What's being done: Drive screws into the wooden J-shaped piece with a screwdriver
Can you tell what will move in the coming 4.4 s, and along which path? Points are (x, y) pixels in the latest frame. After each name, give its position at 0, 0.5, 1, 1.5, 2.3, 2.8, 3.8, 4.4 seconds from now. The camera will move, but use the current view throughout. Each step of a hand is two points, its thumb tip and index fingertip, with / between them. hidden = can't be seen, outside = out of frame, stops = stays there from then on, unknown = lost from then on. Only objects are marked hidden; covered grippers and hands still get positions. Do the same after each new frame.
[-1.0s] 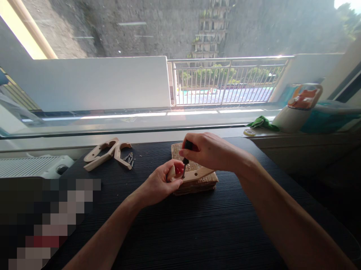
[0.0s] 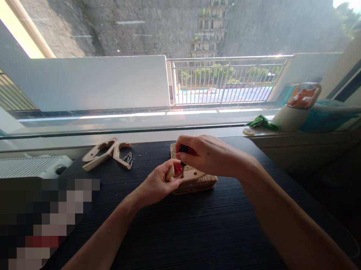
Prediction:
right hand: (181, 156)/(181, 157) (178, 154)/(183, 154) (180, 152)/(189, 152) (181, 155)/(186, 155) (181, 151)/(187, 151) (181, 150)/(186, 151) (181, 157)/(178, 158) (181, 158)/(178, 157)

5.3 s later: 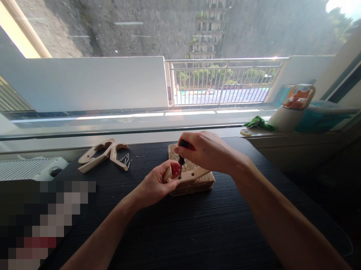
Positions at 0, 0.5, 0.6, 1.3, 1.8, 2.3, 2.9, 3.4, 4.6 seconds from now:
right hand: (177, 149)/(182, 150) (177, 150)/(180, 151) (178, 147)/(183, 149) (175, 150)/(184, 151) (177, 151)/(179, 152) (175, 158)/(177, 160) (176, 163)/(174, 161) (180, 153)/(182, 153) (177, 151)/(179, 152)

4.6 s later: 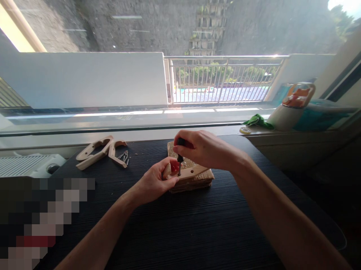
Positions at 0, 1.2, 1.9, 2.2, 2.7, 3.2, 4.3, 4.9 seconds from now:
right hand: (177, 148)/(178, 149) (175, 148)/(184, 150) (177, 145)/(184, 149) (175, 161)/(176, 162) (177, 150)/(176, 149) (177, 149)/(183, 150) (176, 151)/(181, 153) (178, 152)/(177, 153)

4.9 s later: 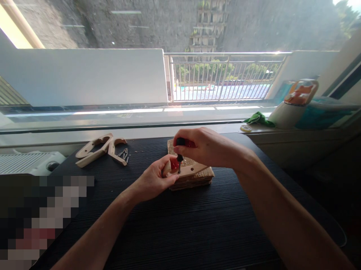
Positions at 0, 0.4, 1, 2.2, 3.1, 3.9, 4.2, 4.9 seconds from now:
right hand: (178, 149)/(177, 151) (176, 154)/(170, 152) (174, 155)/(171, 154) (176, 156)/(175, 156) (179, 148)/(183, 148) (180, 150)/(179, 152) (180, 148)/(177, 149) (177, 150)/(169, 150)

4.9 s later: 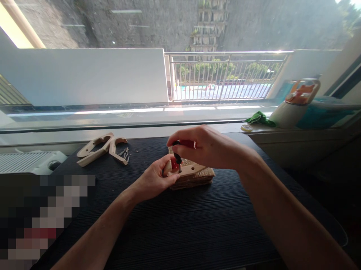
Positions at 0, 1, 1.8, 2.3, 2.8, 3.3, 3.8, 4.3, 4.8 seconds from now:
right hand: (178, 150)/(170, 150) (172, 142)/(171, 147) (174, 140)/(179, 144) (177, 142)/(183, 145) (179, 142)/(182, 145) (175, 145)/(177, 149) (179, 143)/(181, 147) (179, 145)/(175, 150) (179, 147)/(179, 152)

